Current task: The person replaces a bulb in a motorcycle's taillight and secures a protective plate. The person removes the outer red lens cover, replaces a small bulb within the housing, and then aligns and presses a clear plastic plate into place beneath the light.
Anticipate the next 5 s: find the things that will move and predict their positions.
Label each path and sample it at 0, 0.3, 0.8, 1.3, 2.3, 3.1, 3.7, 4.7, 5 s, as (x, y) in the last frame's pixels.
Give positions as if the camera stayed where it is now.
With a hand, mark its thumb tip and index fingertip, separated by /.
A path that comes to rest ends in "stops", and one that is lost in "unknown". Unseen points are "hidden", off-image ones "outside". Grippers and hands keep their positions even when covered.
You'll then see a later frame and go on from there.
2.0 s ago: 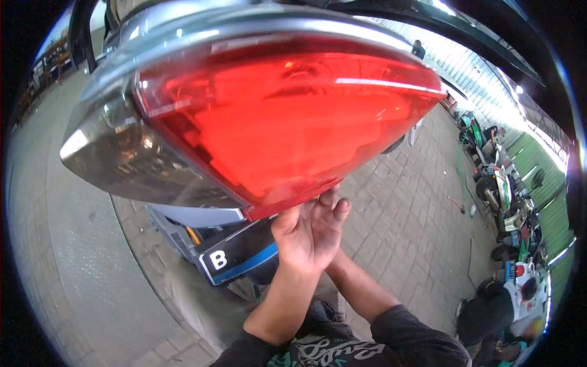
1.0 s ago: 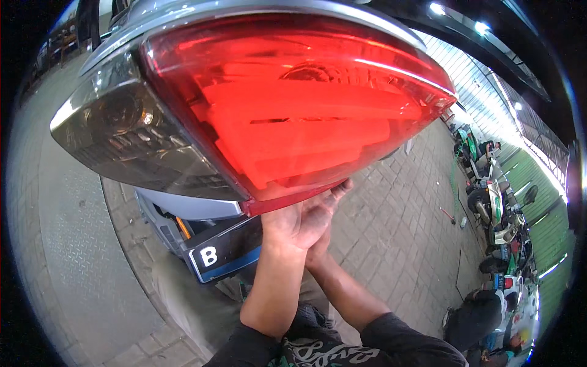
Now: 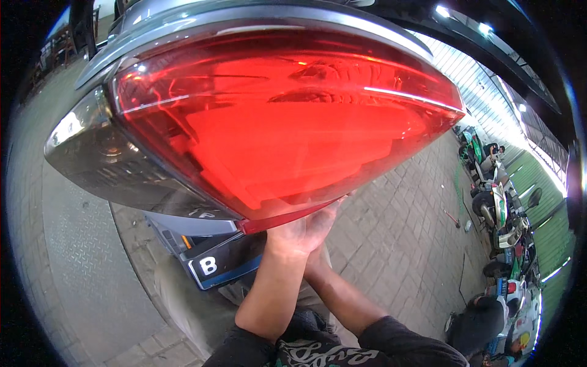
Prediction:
left hand: (263, 170)/(304, 146) (253, 171)/(294, 144) (248, 174)/(294, 142) (255, 160)/(294, 133) (263, 165)/(311, 153) (254, 147)/(304, 129) (254, 143)/(300, 131) (254, 144)/(302, 131) (259, 145)/(306, 133)

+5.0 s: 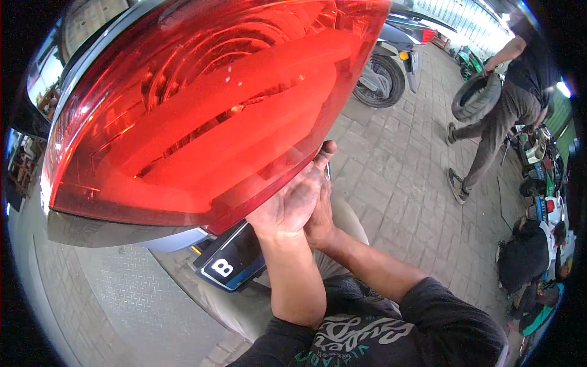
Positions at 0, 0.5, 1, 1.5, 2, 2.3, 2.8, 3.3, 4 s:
left hand: (235, 139)/(279, 108) (236, 140)/(285, 109) (248, 133)/(295, 110) (261, 130)/(289, 120) (248, 130)/(289, 114) (241, 141)/(286, 114) (243, 136)/(287, 113) (173, 305)/(164, 264) (244, 199)/(224, 164)
right hand: (278, 204)/(286, 170) (282, 211)/(293, 178) (282, 207)/(295, 176) (287, 213)/(298, 182) (287, 213)/(297, 184) (285, 213)/(295, 184) (285, 212)/(296, 184) (244, 209)/(245, 180) (244, 190)/(243, 157)

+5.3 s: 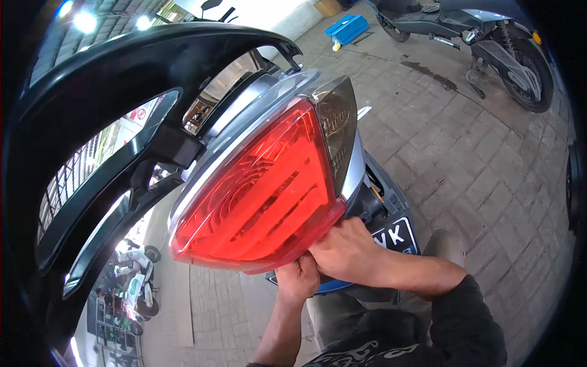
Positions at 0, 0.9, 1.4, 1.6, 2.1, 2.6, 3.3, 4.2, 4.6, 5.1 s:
clear plastic plate: hidden (447, 306) (465, 277) (474, 260) (358, 247) (327, 223) (324, 215) (324, 215) (350, 239) (324, 244)
right hand: (310, 249)/(311, 241) (474, 306)/(482, 301) (448, 309)/(454, 303) (476, 270)/(479, 265) (371, 239)/(375, 221) (338, 220)/(332, 209) (336, 220)/(349, 203) (338, 218)/(343, 208) (376, 219)/(394, 202) (331, 251)/(327, 238)

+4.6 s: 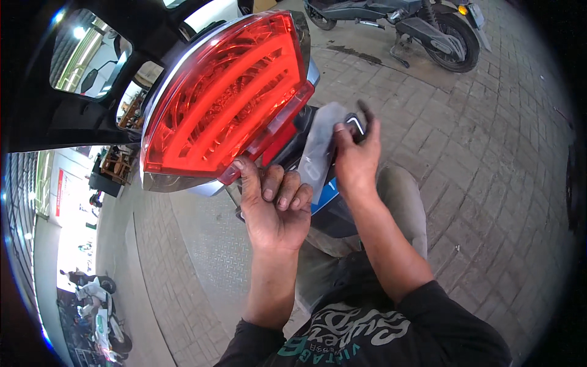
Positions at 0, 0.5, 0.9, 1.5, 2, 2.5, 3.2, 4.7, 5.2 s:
clear plastic plate: (319, 151) (297, 157) (278, 157) (251, 138) (244, 138) (260, 156) (265, 188) (276, 141) (259, 151)
left hand: (231, 162)/(258, 166) (236, 168)/(263, 163) (230, 165)/(255, 159) (210, 157)/(270, 142) (207, 167)/(252, 146) (208, 176)/(254, 154) (237, 201)/(250, 210) unknown
right hand: (339, 126)/(350, 112) (304, 164)/(296, 156) (280, 144)/(275, 138) (278, 157)/(270, 158) (267, 152)/(258, 155) (274, 144)/(268, 143) (292, 151)/(285, 143) (259, 158)/(272, 139) (276, 125)/(272, 127)

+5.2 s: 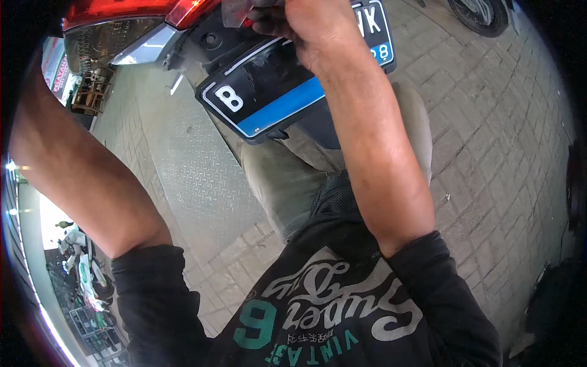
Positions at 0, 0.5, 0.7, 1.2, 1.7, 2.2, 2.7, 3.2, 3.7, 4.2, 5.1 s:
clear plastic plate: (237, 13) (242, 15) (253, 15) (254, 10) (255, 5) outside outside (245, 10) outside (269, 3) (265, 4)
right hand: outside outside outside outside/(253, 0) outside outside outside outside outside outside outside

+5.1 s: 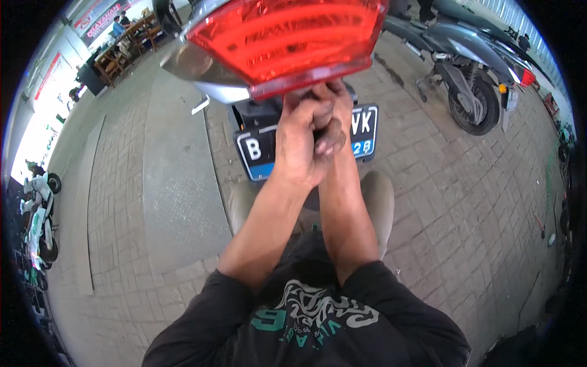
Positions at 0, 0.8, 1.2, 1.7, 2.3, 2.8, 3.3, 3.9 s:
clear plastic plate: (301, 94) (301, 91) (305, 92) (305, 91) (296, 80) (306, 78) hidden hidden
left hand: (326, 100)/(321, 103) (327, 103)/(329, 92) (327, 106)/(328, 92) (319, 104)/(326, 86) (312, 96)/(320, 97) (294, 100)/(316, 77) (291, 109)/(306, 74) (282, 111)/(275, 73)
right hand: (314, 77)/(309, 71) (316, 77)/(311, 68) (311, 76)/(306, 66) (316, 74)/(311, 61) (310, 67)/(305, 59) (313, 60)/(307, 55) (339, 97)/(339, 90) (306, 85)/(296, 74)

